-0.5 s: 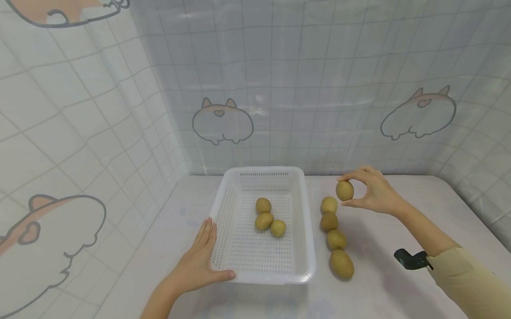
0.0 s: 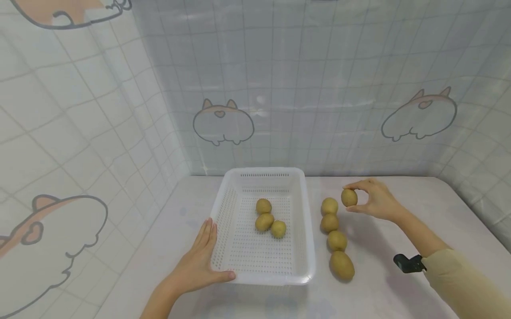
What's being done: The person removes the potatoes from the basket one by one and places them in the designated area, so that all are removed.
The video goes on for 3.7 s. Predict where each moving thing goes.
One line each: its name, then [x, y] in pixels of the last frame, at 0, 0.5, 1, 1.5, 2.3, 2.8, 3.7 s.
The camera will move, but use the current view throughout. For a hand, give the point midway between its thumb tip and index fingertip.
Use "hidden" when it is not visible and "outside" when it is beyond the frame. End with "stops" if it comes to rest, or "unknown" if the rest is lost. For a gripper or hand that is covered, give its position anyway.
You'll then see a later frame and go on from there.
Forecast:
small round potato: [349, 198] [349, 205] [346, 208] [344, 208] [344, 208] [344, 208] hidden
right hand: [341, 200] [342, 207] [340, 210] [341, 209] [341, 199] [329, 195] [303, 194]

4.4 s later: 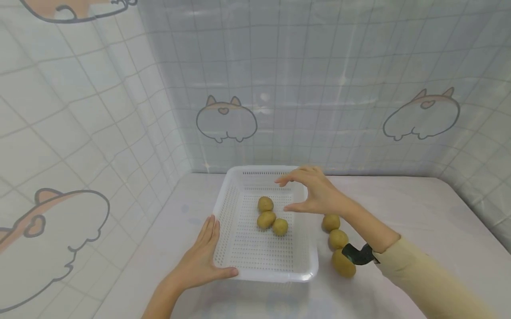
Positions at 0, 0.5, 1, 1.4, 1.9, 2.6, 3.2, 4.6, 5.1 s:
oval potato: [266, 220] [266, 220] [266, 220] [266, 220] [266, 220] [266, 220] [266, 220] [253, 213] [247, 197]
right hand: [274, 198] [252, 200] [233, 204] [230, 207] [232, 209] [244, 212] [257, 215] [249, 220] [241, 200]

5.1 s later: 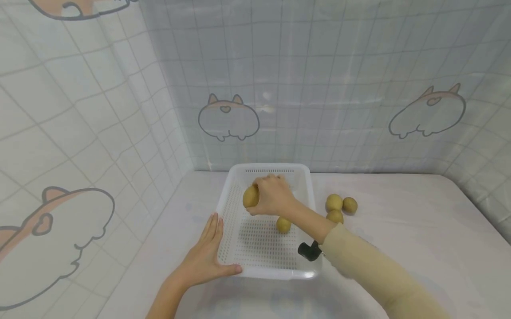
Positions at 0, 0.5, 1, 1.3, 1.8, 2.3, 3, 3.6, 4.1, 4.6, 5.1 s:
oval potato: [251, 197] [253, 186] [253, 184] [265, 183] [293, 180] [315, 181] [336, 183] [351, 185] [362, 186] [371, 189] [369, 197]
right hand: [244, 199] [246, 189] [246, 185] [256, 185] [285, 182] [309, 183] [330, 184] [347, 186] [358, 187] [368, 190] [365, 199]

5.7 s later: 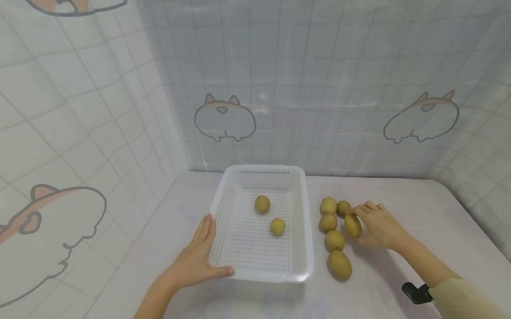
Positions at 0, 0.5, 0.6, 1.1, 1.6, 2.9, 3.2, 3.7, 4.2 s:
right hand: [349, 228] [343, 230] [343, 230] [351, 222] [349, 211] [301, 210] [299, 210] [295, 211] [278, 209]

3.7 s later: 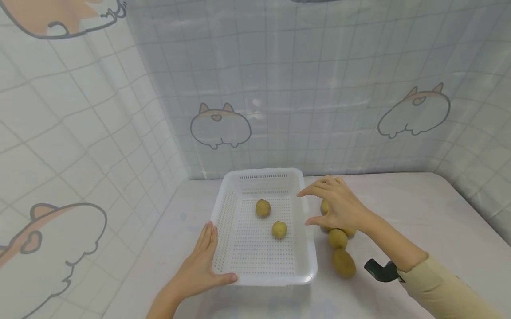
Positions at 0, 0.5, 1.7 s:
right hand: [297, 212] [279, 211] [239, 203]

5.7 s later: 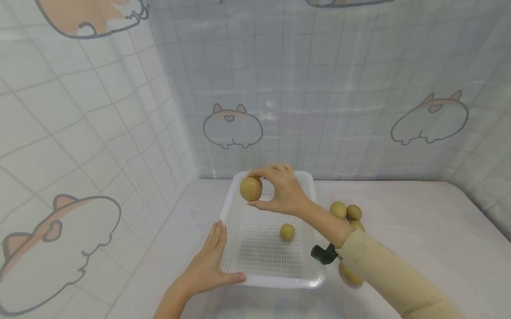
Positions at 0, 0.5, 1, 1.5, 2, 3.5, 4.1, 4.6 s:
round potato: [251, 189] [266, 183] [285, 181] [298, 183] [308, 183] [363, 197] [373, 208] [375, 227]
right hand: [242, 191] [257, 185] [277, 183] [290, 185] [300, 185] [357, 201] [369, 211] [370, 230]

